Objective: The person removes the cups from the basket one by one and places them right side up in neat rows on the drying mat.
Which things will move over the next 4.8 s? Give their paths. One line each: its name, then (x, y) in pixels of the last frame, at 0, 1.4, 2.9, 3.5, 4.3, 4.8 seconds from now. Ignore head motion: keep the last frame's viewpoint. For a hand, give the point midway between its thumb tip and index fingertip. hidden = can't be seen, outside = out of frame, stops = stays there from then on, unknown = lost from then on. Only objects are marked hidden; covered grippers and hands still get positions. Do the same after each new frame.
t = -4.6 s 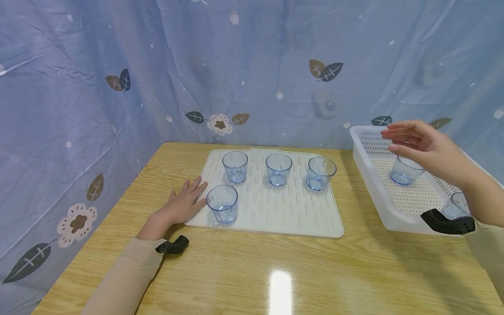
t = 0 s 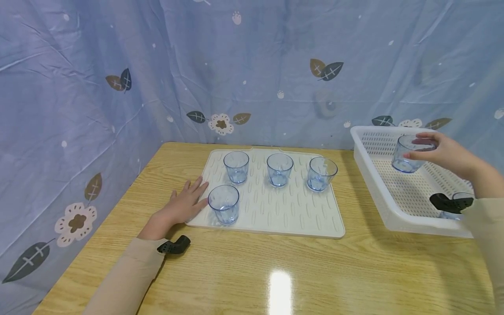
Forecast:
clear blue glass cup: (412, 153) (414, 146) (377, 153) (347, 168) (314, 185) (299, 194)
right hand: (416, 142) (411, 134) (371, 146) (339, 163) (306, 182) (292, 192)

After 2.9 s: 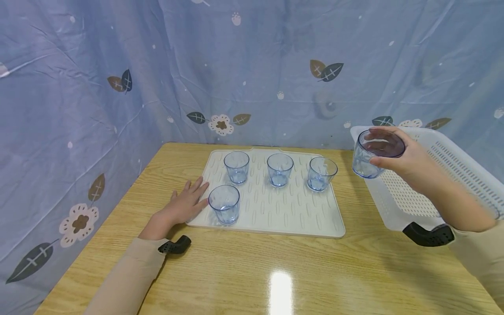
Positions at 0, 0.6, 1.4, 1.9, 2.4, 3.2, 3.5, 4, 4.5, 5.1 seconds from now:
clear blue glass cup: (376, 153) (347, 167) (314, 185) (299, 193) (285, 203) (277, 207) stops
right hand: (371, 146) (339, 163) (306, 182) (292, 192) (280, 200) (272, 204) (273, 204) (276, 205) (286, 194) (311, 190)

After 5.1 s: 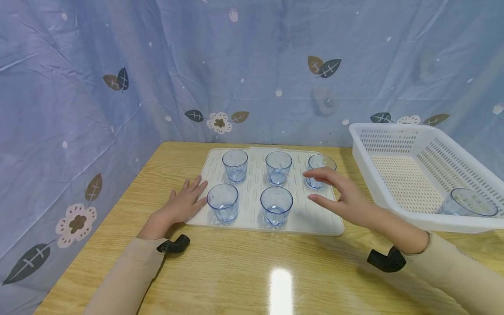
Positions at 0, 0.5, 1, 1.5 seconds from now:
right hand: (309, 188) (349, 179) (393, 173) (433, 165)

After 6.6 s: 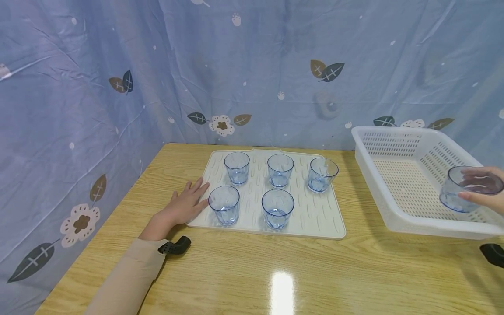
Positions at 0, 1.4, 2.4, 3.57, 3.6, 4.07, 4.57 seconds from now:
clear blue glass cup: hidden (437, 177) (405, 177) (356, 195) (356, 195) (345, 200) (333, 208)

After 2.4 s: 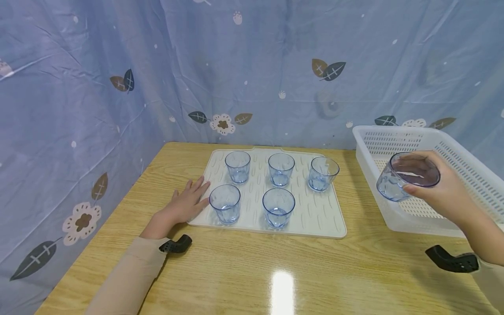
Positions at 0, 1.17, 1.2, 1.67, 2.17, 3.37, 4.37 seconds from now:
clear blue glass cup: (406, 177) (357, 195) (357, 195) (346, 199) (334, 208) (325, 210) (326, 211)
right hand: (402, 171) (351, 193) (350, 193) (340, 199) (328, 209) (322, 210) (330, 196)

